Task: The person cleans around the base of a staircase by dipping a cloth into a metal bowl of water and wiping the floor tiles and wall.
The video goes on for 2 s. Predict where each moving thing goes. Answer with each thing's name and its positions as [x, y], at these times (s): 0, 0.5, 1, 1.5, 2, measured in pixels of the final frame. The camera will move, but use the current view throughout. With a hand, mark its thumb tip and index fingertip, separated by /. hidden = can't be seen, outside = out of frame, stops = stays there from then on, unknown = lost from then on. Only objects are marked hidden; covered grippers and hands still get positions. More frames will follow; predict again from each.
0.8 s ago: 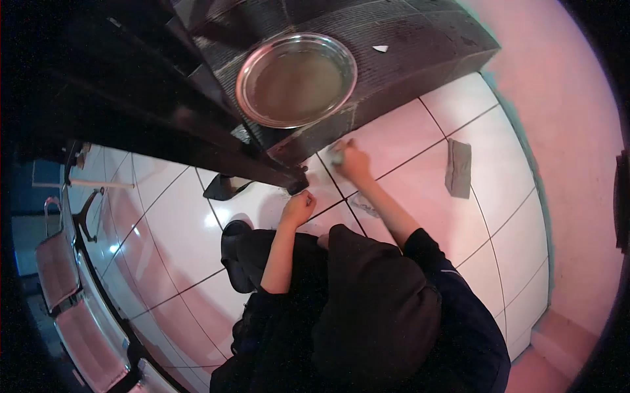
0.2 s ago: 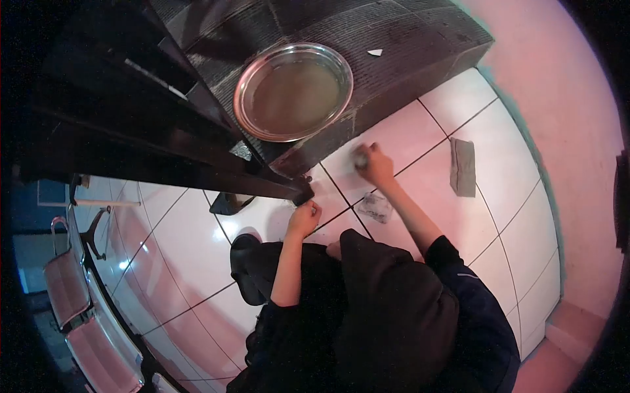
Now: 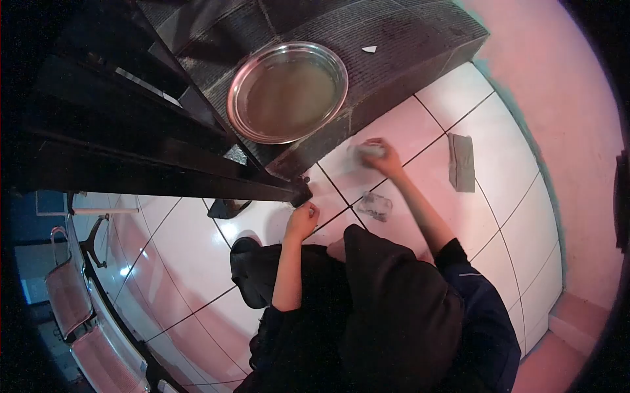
crumpled gray cleaning cloth: [367, 152] [404, 147] [398, 147] [404, 145] [415, 142]
right hand: [362, 161]/[366, 144] [417, 141]/[403, 141] [410, 141]/[393, 133] [411, 141]/[402, 135] [424, 138]/[416, 132]

